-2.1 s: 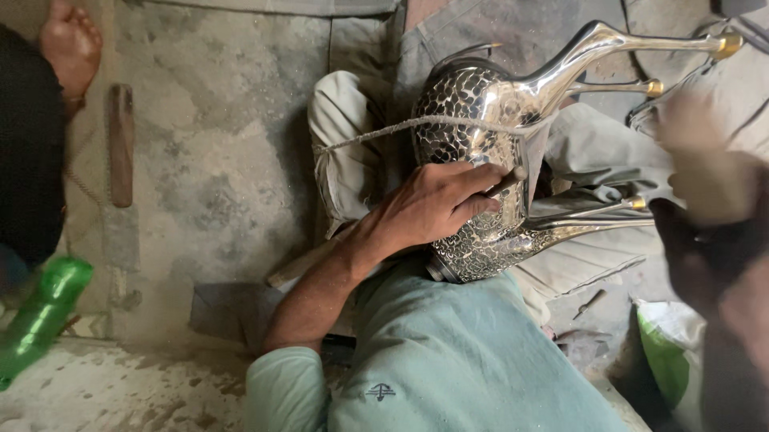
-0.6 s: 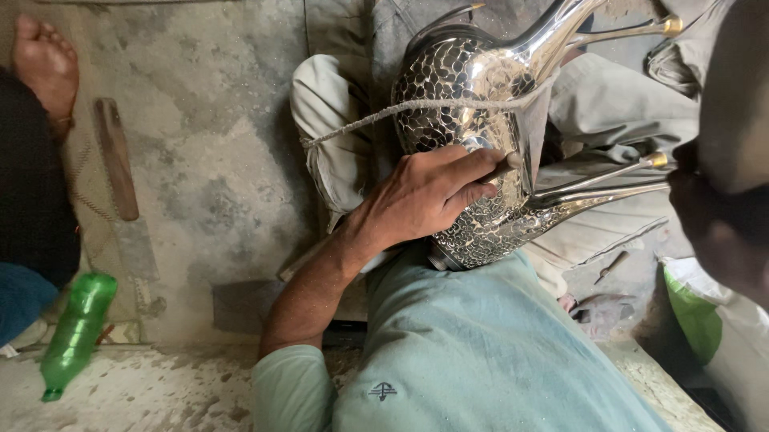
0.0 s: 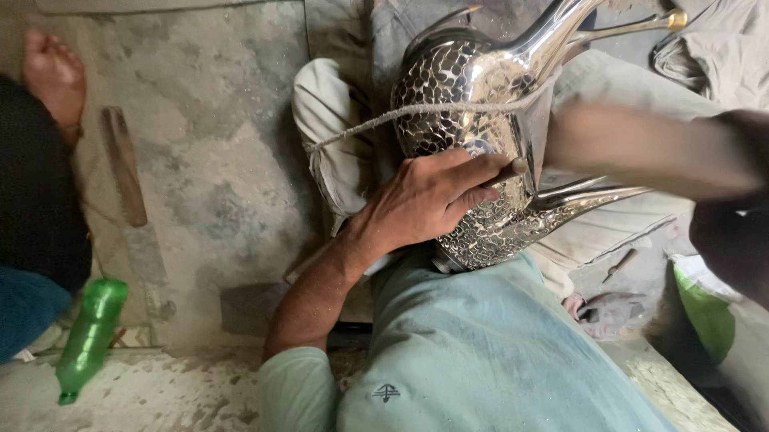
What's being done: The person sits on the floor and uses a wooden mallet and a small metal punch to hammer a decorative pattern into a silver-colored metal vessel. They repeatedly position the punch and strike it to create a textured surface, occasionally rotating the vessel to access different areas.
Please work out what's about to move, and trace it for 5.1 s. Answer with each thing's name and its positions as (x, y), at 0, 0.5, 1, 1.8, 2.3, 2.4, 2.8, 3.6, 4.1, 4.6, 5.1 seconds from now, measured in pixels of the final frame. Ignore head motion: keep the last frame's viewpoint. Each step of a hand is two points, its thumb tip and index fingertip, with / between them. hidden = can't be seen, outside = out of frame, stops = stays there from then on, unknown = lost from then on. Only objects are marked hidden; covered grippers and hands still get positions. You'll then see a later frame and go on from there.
flat wooden mallet stick: (655, 151) (666, 160) (636, 190) (550, 150) (566, 162) (657, 159) (591, 216) (692, 164) (598, 275) (620, 273) (620, 273)
small punch with wooden handle: (506, 174) (494, 172) (503, 187) (438, 170) (401, 160) (391, 158) (244, 183) (254, 206) (284, 176) (284, 199) hidden
left hand: (496, 195)/(510, 163) (495, 195)/(504, 163) (489, 197)/(505, 177) (471, 199)/(463, 177) (475, 195)/(458, 185) (428, 179)/(417, 169) (277, 183)/(257, 176) (280, 203)/(258, 197) (317, 178)/(289, 169) (318, 195)/(288, 189) (348, 7)/outside
right hand: (698, 177)/(691, 148) (697, 201)/(698, 149) (689, 222)/(700, 202) (657, 166)/(613, 111) (683, 183)/(652, 131) (686, 181)/(692, 155) (579, 267)/(582, 235) (636, 191)/(637, 177) (592, 249)/(635, 246) (649, 258)/(693, 281) (649, 267)/(701, 294)

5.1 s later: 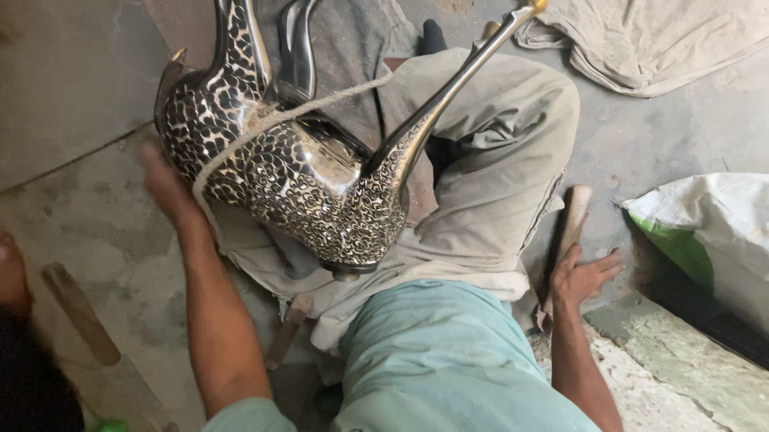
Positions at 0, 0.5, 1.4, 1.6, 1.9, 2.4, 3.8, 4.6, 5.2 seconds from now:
engraved silver metal animal-shaped vessel: (288, 168) (288, 168) (288, 168) (288, 168) (305, 168) (306, 143) (285, 129) stops
small punch with wooden handle: hidden hidden hidden (59, 186) (338, 274) (291, 253) (410, 226) (399, 217) (400, 219)
grey padding cloth: (354, 60) (354, 60) (354, 60) (354, 60) (354, 60) (354, 60) (413, 182) (405, 177) (406, 177)
left hand: (175, 119)/(154, 106) (254, 98)/(245, 84) (169, 64)/(156, 53) (81, 161)/(66, 149) (355, 269)/(321, 263) (319, 231)/(275, 237) (402, 224)/(385, 201) (407, 227)/(375, 186) (396, 233)/(374, 195)
right hand: (579, 228)/(639, 237) (563, 241)/(587, 232) (507, 166)/(500, 168) (495, 151)/(489, 153) (460, 143)/(455, 145) (648, 168)/(645, 152) (484, 200)/(475, 181) (388, 195)/(455, 114) (396, 202)/(466, 120)

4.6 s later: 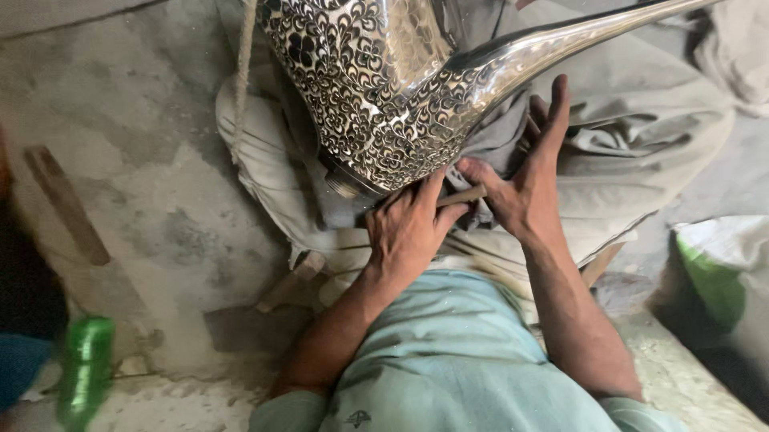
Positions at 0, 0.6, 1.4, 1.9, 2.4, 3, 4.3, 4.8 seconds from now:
small punch with wooden handle: (460, 197) (457, 197) (458, 188) (459, 193) (368, 266) (490, 284) (501, 208) (503, 206)
small rectangular sharpening stone: hidden hidden hidden (476, 165) (473, 169) (464, 189) (484, 183) (485, 181)
grey padding cloth: (487, 156) (488, 159) (479, 165) (525, 162) stops
left hand: (464, 208)/(444, 156) (447, 210)/(436, 163) (451, 206)/(438, 160) (461, 206)/(451, 154) (365, 270)/(353, 250) (467, 284)/(477, 271) (482, 216)/(460, 171) (484, 210)/(458, 165)
right hand: (458, 170)/(570, 93) (464, 181)/(577, 104) (472, 154)/(574, 80) (555, 207)/(560, 153) (473, 195)/(488, 152) (499, 284)/(488, 256) (506, 230)/(507, 206) (514, 221)/(516, 201)

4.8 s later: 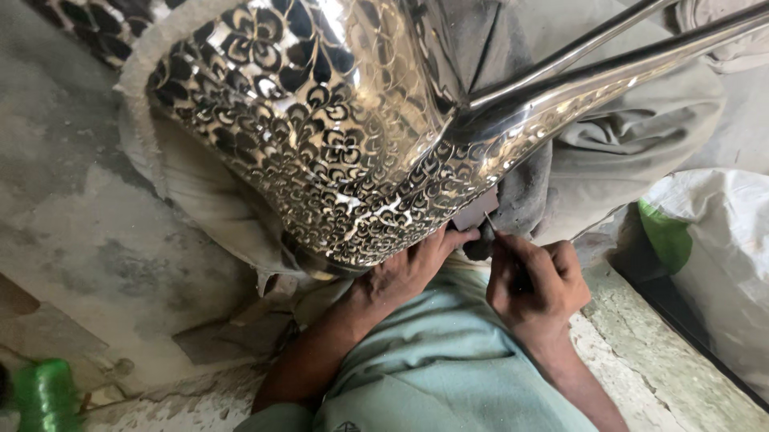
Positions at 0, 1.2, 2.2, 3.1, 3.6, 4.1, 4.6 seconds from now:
small punch with wooden handle: (495, 230) (498, 240) (499, 249) (495, 247) (490, 255) (498, 239) (499, 259)
small rectangular sharpening stone: (476, 210) (469, 215) (467, 216) (466, 216) (460, 223) (464, 222) (467, 221)
left hand: (472, 228)/(445, 193) (457, 223)/(435, 211) (444, 226)/(433, 211) (443, 231)/(430, 229) (438, 232)/(431, 219) (433, 227)/(436, 218) (433, 226)/(430, 218)
right hand: (507, 244)/(511, 229) (494, 240)/(494, 227) (491, 238)/(493, 231) (484, 239)/(487, 227) (486, 240)/(485, 233) (488, 230)/(492, 228) (489, 238)/(494, 235)

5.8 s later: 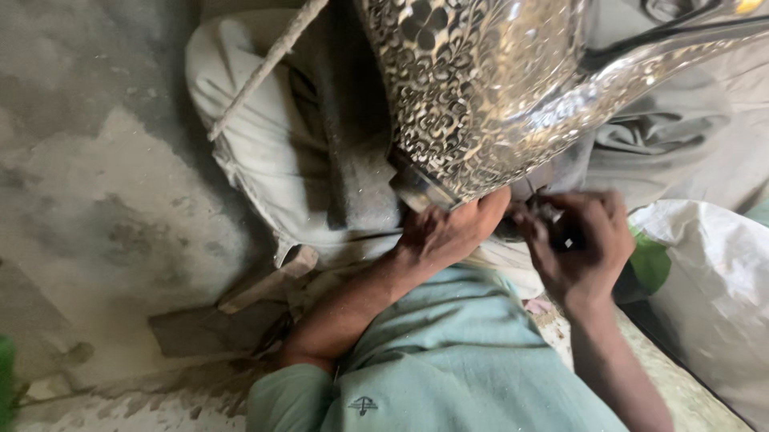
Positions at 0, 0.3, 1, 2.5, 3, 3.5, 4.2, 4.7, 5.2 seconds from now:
small punch with wooden handle: (547, 216) (543, 222) (539, 234) (537, 223) (548, 209) (553, 228) (549, 217) (539, 224) (548, 228)
left hand: (498, 193)/(486, 192) (519, 204)/(486, 182) (515, 207)/(518, 169) (482, 192)/(477, 199) (493, 194)/(486, 200) outside (499, 207)/(498, 169) (506, 202)/(489, 168) (523, 207)/(495, 169)
right hand: (537, 213)/(553, 201) (534, 229)/(546, 203) (539, 215)/(537, 199) (537, 201)/(535, 188) (534, 197)/(536, 189) (539, 201)/(538, 193) (536, 199)/(535, 190) (540, 209)/(536, 195) (535, 227)/(543, 203)

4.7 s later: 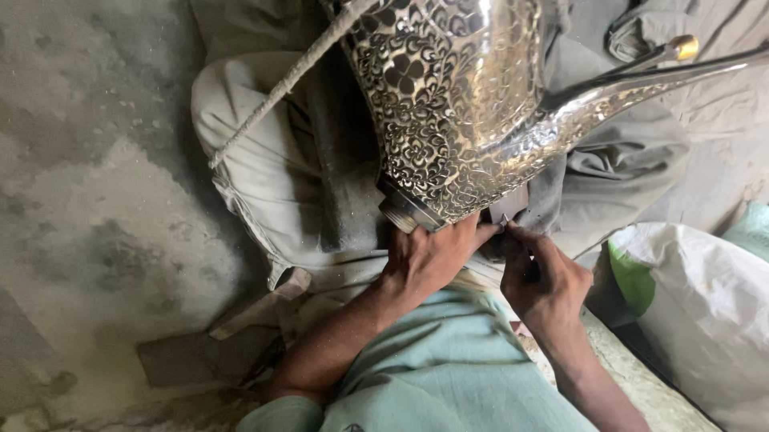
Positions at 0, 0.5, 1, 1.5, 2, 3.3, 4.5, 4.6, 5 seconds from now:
small punch with wooden handle: (517, 244) (526, 247) (522, 248) (513, 237) (519, 237) (533, 234) (531, 231) (530, 245) (617, 231)
left hand: (486, 223)/(469, 193) (502, 229)/(475, 194) (496, 227)/(464, 209) (494, 227)/(461, 201) (492, 232)/(478, 194) (476, 213)/(470, 202) (480, 219)/(470, 202) (499, 232)/(477, 193) (478, 283)/(474, 227)
right hand: (518, 230)/(513, 217) (514, 247)/(521, 225) (513, 251)/(522, 226) (519, 249)/(520, 231) (524, 233)/(525, 219) (527, 226)/(523, 218) (529, 217)/(525, 209) (528, 231)/(528, 225) (620, 224)/(609, 221)

